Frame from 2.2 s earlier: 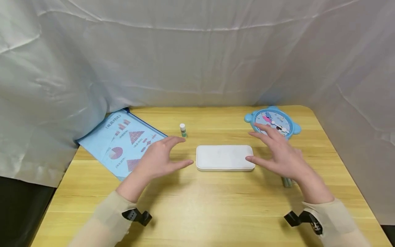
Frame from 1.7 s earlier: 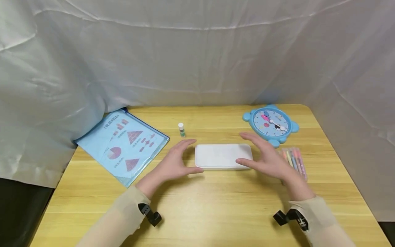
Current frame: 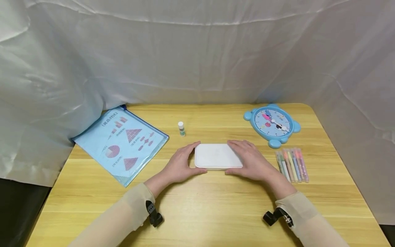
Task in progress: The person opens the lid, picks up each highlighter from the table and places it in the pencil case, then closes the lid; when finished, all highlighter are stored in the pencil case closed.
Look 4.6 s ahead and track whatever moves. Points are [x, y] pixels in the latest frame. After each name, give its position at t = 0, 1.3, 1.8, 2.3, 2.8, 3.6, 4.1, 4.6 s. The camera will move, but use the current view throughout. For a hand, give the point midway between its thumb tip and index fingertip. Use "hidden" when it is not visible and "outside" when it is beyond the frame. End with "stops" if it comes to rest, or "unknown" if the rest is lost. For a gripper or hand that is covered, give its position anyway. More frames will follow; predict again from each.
right hand: [227, 156] [227, 155] [233, 150] [239, 138] [241, 134] [245, 128] stops

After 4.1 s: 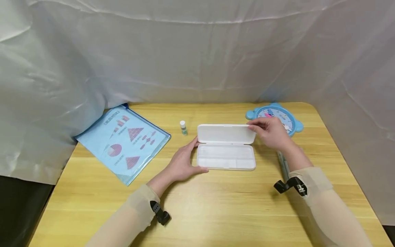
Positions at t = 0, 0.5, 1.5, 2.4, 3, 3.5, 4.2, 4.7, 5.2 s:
gray-green highlighter: [282, 165] [282, 165] [282, 165] [282, 165] [282, 165] [282, 165] [282, 165] [288, 171] [282, 171]
right hand: [249, 126] [249, 126] [248, 126] [248, 126] [252, 126] [272, 129] [289, 149] [286, 168] [279, 173]

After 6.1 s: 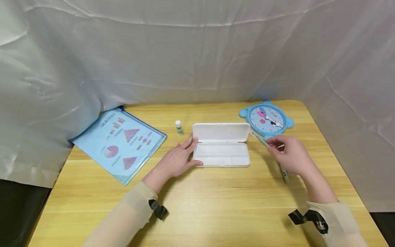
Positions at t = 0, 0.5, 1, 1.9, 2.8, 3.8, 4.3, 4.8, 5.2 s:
gray-green highlighter: [262, 141] [242, 138] [229, 143] [218, 151] [221, 154] stops
green highlighter: [285, 174] [285, 174] [285, 174] [285, 174] [285, 174] [285, 174] [284, 168] [274, 162] [271, 158]
right hand: [267, 145] [248, 140] [234, 143] [224, 151] [246, 144] [279, 152] [284, 168] [277, 171] [277, 167]

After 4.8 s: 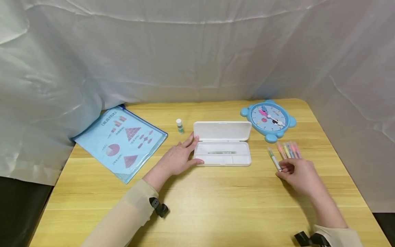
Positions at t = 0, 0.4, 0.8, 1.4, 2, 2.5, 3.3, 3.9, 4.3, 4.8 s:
green highlighter: [275, 162] [272, 157] [269, 149] [241, 144] [227, 145] [223, 149] stops
right hand: [279, 170] [279, 166] [274, 155] [248, 147] [233, 146] [229, 149] [243, 143] [273, 144] [283, 155] [284, 161]

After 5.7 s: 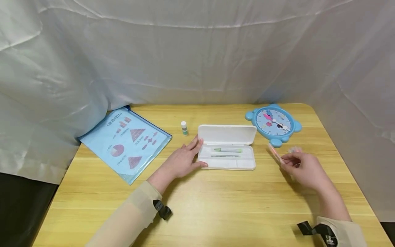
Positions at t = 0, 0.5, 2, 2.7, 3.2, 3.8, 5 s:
orange highlighter: [278, 157] [266, 148] [226, 153] stops
yellow highlighter: [297, 170] [297, 170] [297, 170] [297, 170] [297, 170] [296, 166] [260, 149]
right hand: [282, 162] [268, 151] [232, 153] [264, 149] [291, 155] [296, 171] [267, 153]

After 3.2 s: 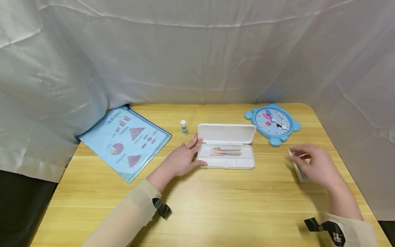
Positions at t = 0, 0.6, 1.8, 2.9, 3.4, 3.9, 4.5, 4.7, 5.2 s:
yellow highlighter: [297, 169] [296, 165] [260, 148] [226, 145] stops
right hand: [290, 154] [295, 171] [266, 152] [233, 147] [232, 148] [233, 147] [246, 146] [256, 147] [287, 151]

